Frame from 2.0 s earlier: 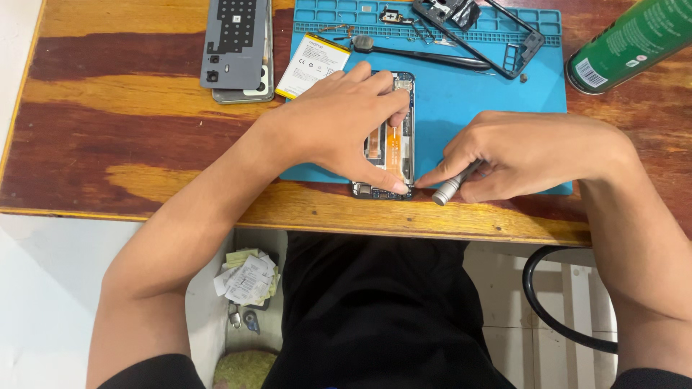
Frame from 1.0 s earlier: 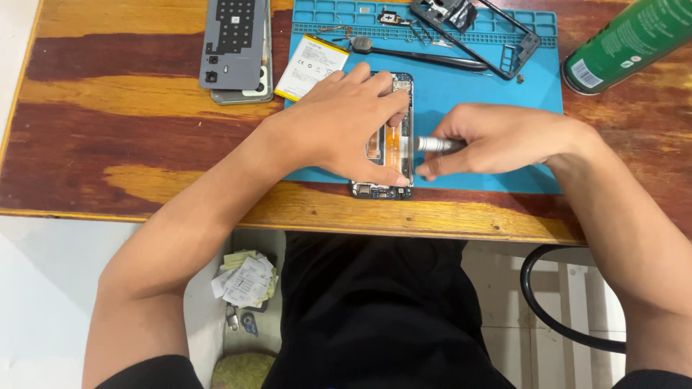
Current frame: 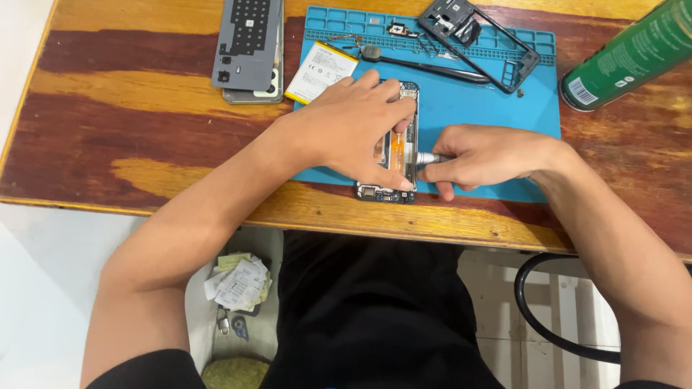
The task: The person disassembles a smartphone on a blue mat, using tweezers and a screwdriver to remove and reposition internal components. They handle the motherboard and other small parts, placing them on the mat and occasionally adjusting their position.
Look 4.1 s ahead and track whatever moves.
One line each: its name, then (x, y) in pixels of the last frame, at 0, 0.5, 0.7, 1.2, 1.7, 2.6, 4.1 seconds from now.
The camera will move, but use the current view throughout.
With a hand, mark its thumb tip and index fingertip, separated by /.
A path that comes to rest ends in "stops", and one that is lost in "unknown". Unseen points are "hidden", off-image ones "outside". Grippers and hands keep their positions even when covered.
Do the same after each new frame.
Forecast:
silver precision screwdriver: (443, 160) (453, 171) (463, 177) (471, 141) (478, 122) (475, 121) (471, 121)
left hand: (401, 195)/(391, 130) (403, 150)/(391, 125) (381, 193)/(433, 132) (381, 218)/(405, 128) (396, 213)/(413, 123) (413, 205)/(413, 124) (413, 200)/(422, 129)
right hand: (424, 179)/(451, 197) (427, 206)/(458, 210) (437, 212)/(468, 209) (438, 169)/(471, 172) (441, 142)/(466, 151) (462, 140)/(443, 128) (453, 139)/(448, 138)

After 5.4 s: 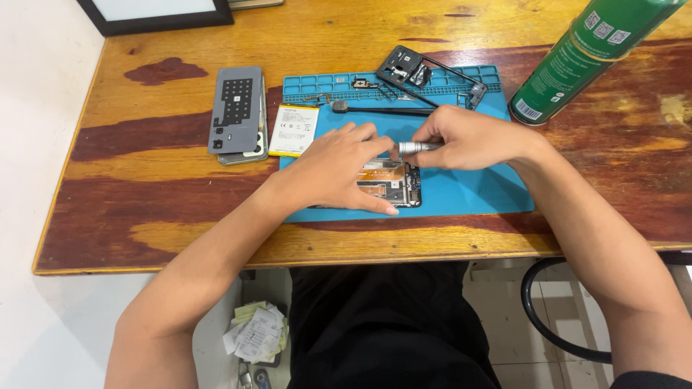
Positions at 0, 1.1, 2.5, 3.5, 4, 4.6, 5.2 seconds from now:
opened smartphone with orange flex cable: (365, 183) (367, 184) (366, 183) (366, 184) (364, 187) (386, 192) (382, 200)
left hand: (390, 219)/(389, 154) (392, 219)/(387, 158) (390, 219)/(407, 162) (392, 218)/(419, 179) (355, 223)/(360, 157) (357, 212)/(366, 132) (371, 210)/(386, 129)
right hand: (411, 163)/(411, 167) (418, 166)/(409, 164) (420, 172)/(414, 163) (411, 156)/(420, 160) (404, 158)/(410, 155) (415, 182)/(419, 182) (408, 177)/(413, 181)

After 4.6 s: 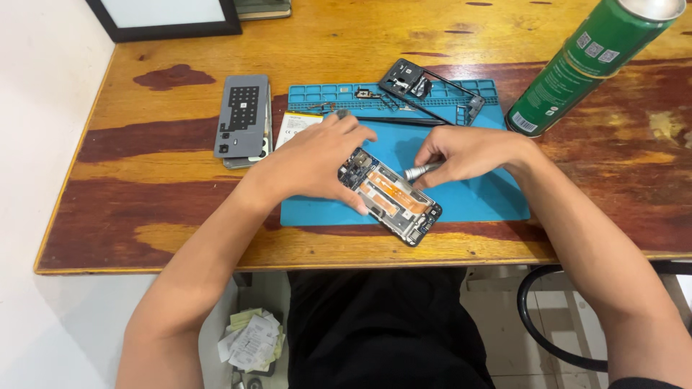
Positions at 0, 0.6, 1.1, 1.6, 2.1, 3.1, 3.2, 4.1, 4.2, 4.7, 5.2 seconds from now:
silver precision screwdriver: (435, 166) (431, 160) (424, 154) (429, 150) (437, 138) (444, 118) (444, 118) (440, 145) stops
left hand: (361, 216)/(371, 138) (375, 214)/(390, 136) (388, 209)/(384, 143) (387, 213)/(392, 150) (386, 214)/(396, 167) (384, 213)/(396, 167) (386, 213)/(394, 168) (385, 214)/(386, 165) stops
right hand: (417, 188)/(421, 188) (411, 182)/(415, 187) (399, 176)/(413, 178) (412, 169)/(412, 169) (416, 152)/(414, 158) (423, 140)/(417, 145) (422, 140)/(418, 143) (416, 162)/(414, 160) stops

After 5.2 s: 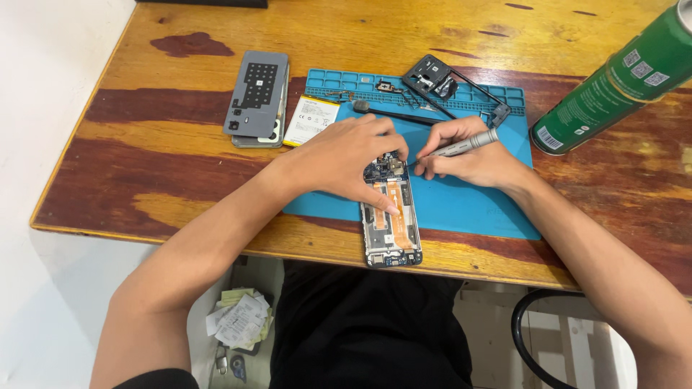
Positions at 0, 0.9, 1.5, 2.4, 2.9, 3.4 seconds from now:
silver precision screwdriver: (455, 148) (455, 151) (459, 155) (454, 172) (455, 172) (448, 178)
left hand: (392, 217)/(398, 163) (393, 215)/(401, 152) (391, 216)/(399, 163) (392, 215)/(405, 146) (393, 215)/(403, 151) (392, 215)/(402, 152)
right hand: (426, 163)/(425, 161) (425, 165)/(425, 163) (438, 151)/(421, 152) (436, 173)/(410, 165) (435, 172)/(412, 165) (438, 183)/(411, 165)

